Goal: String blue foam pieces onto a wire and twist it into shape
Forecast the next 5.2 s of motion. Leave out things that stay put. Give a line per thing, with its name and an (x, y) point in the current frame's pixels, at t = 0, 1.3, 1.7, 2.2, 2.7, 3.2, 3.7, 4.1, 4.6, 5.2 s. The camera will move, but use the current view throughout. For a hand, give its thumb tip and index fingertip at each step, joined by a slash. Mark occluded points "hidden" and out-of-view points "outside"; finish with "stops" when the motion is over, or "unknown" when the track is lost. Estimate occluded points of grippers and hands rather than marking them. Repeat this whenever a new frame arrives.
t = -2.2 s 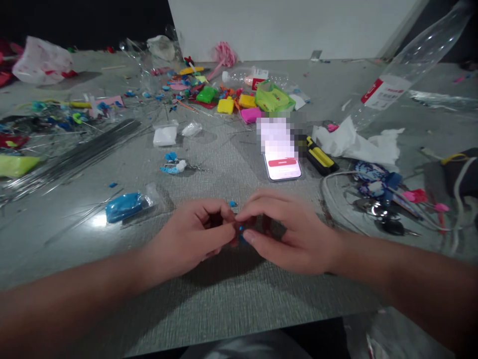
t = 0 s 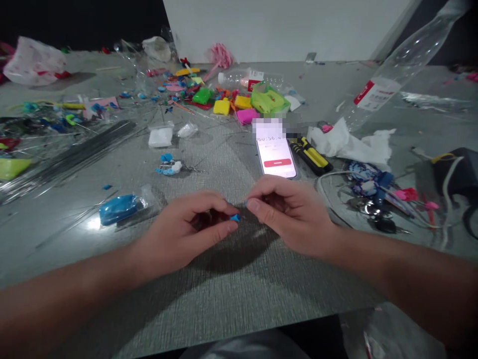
small blue foam rose: (235, 217) (237, 232) (238, 234) (238, 239) (237, 244) (242, 240) (237, 235) (234, 237) (230, 239) (230, 239)
thin blue foam petal: (246, 203) (242, 235) hidden hidden hidden hidden hidden hidden hidden hidden
left hand: (235, 223)/(237, 219) (238, 244)/(236, 237) (240, 246)/(239, 238) (239, 250)/(244, 242) (233, 254)/(250, 244) (234, 241)/(243, 242) (232, 241)/(240, 237) (230, 241)/(234, 232) (223, 208)/(229, 205) (226, 213)/(232, 209)
right hand: (250, 206)/(251, 209) (246, 241)/(250, 249) (245, 250)/(281, 253) (245, 256)/(268, 258) (240, 259)/(263, 256) (260, 170)/(266, 195) (241, 201)/(241, 208) (240, 202)/(242, 209) (245, 207)/(236, 203) (243, 213)/(238, 215)

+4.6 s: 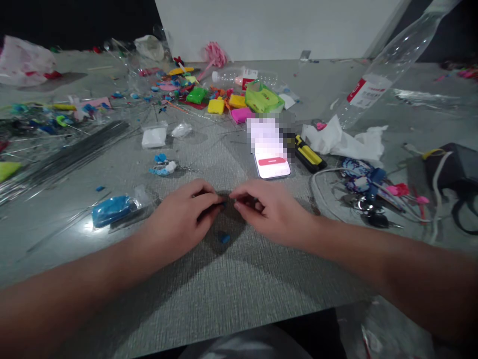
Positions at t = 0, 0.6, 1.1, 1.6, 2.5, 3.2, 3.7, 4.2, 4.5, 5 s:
tiny blue foam lump: (225, 205) (229, 207) (236, 215) (227, 204) hidden (220, 202) stops
left hand: (218, 207)/(224, 205) (220, 212)/(226, 208) (223, 221)/(230, 217) (219, 211)/(225, 206) (224, 217)/(220, 217) (213, 205)/(219, 200) (230, 209)/(228, 210) (227, 214)/(229, 215) (228, 219)/(227, 219) (229, 236)/(228, 237)
right hand: (239, 206)/(230, 202) (236, 212)/(232, 213) (242, 217)/(248, 223) (233, 204)/(227, 206) (234, 202)/(231, 203) (232, 205)/(235, 214) (234, 215)/(223, 211) (233, 223)/(217, 220) (231, 223)/(223, 220) (231, 247)/(227, 225)

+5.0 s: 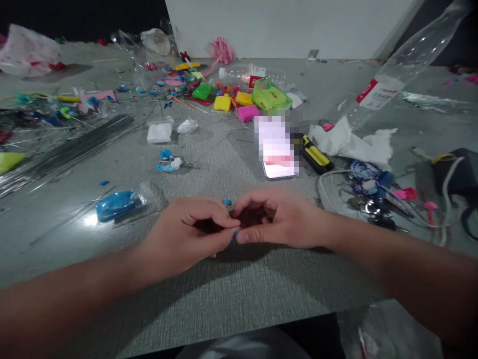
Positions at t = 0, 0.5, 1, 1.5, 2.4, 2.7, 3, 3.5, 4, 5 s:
small blue foam rose: (230, 237) (230, 237) (230, 237) (232, 185) (225, 191) (224, 191) (232, 204) (237, 218) (238, 221) (242, 234)
thin blue foam petal: (237, 232) (240, 224) (239, 263) (254, 206) (257, 207) (258, 206) (251, 214) (246, 223) (245, 226) (247, 238)
left hand: (236, 235)/(235, 237) (225, 203)/(221, 204) (221, 198)/(217, 201) (224, 210)/(221, 190) (226, 195)/(223, 188) (228, 196)/(222, 194) (230, 212)/(230, 199) (237, 228)/(238, 217) (237, 230)/(238, 221) (238, 241)/(242, 234)
right hand: (239, 247)/(234, 224) (241, 234)/(235, 230) (242, 270)/(239, 253) (252, 216)/(237, 199) (258, 210)/(253, 194) (258, 216)/(249, 200) (251, 225)/(252, 223) (247, 236)/(252, 238) (246, 238)/(251, 241) (246, 268)/(269, 259)

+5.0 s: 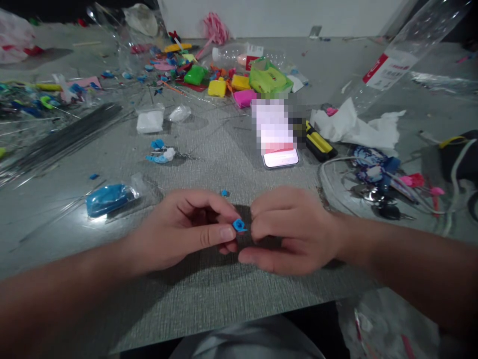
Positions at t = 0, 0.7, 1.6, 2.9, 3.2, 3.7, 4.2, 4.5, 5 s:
small blue foam rose: (239, 225) (240, 236) (238, 238) stops
left hand: (235, 233)/(240, 226) (235, 248)/(252, 232) (238, 242)/(243, 237) (227, 196)/(226, 210) (230, 197)/(234, 205) (229, 202)/(229, 205) (221, 199)/(230, 194) (224, 193)/(228, 189) (231, 197)/(231, 208)
right hand: (244, 262)/(269, 251) (243, 251)/(266, 250) (244, 199)/(249, 205) (229, 206)/(226, 197) (234, 200)/(229, 200) (250, 179)/(259, 194) (236, 185)/(230, 187) (233, 189)/(237, 191) (232, 206)/(219, 204)

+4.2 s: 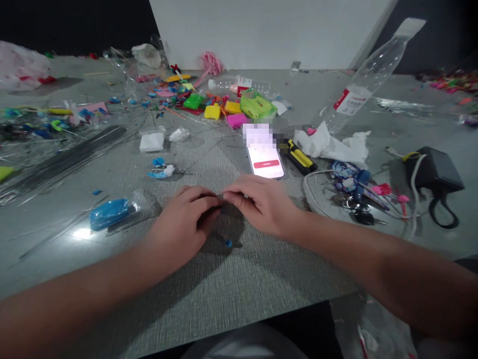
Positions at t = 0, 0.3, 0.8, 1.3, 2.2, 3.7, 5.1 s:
small blue foam rose: (229, 243) (229, 243) (229, 243) (229, 243) (223, 248) (224, 228) (225, 239)
left hand: (216, 210)/(224, 205) (218, 205)/(222, 201) (224, 208)/(224, 218) (224, 213)/(223, 224) (228, 253)/(225, 235) (228, 239)/(230, 233) (226, 251)/(231, 241)
right hand: (228, 198)/(223, 200) (226, 201)/(230, 203) (225, 215)/(213, 214) (228, 217)/(217, 216) (236, 221)/(239, 221) (233, 241)/(240, 246) (236, 257)/(252, 251)

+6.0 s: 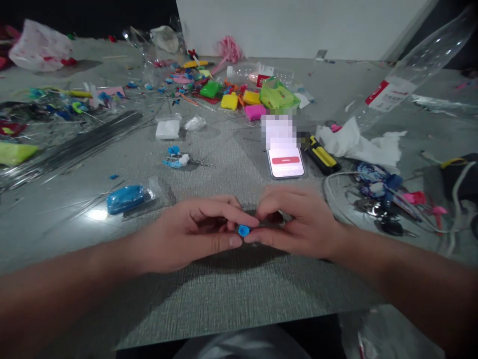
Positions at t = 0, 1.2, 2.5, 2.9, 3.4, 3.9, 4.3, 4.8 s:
small blue foam rose: (243, 231) (253, 186) (255, 176) (237, 205) (242, 208) (244, 215) (244, 222) (244, 228)
blue and white flower wire charm with clasp: (178, 158) hidden (208, 211) (215, 258) (219, 265) (214, 272) (213, 275) (224, 269)
left hand: (243, 239)/(263, 233) (202, 171)/(206, 148) (231, 207)/(230, 204) (239, 221)/(237, 220) (244, 224)/(238, 225) (243, 230)/(239, 229) (245, 232)/(240, 231) (243, 234)/(239, 231)
right hand: (247, 241)/(264, 229) (254, 193)/(255, 184) (260, 184)/(257, 178) (238, 219)/(237, 204) (242, 226)/(241, 211) (246, 238)/(243, 218) (244, 236)/(243, 226) (249, 240)/(240, 224)

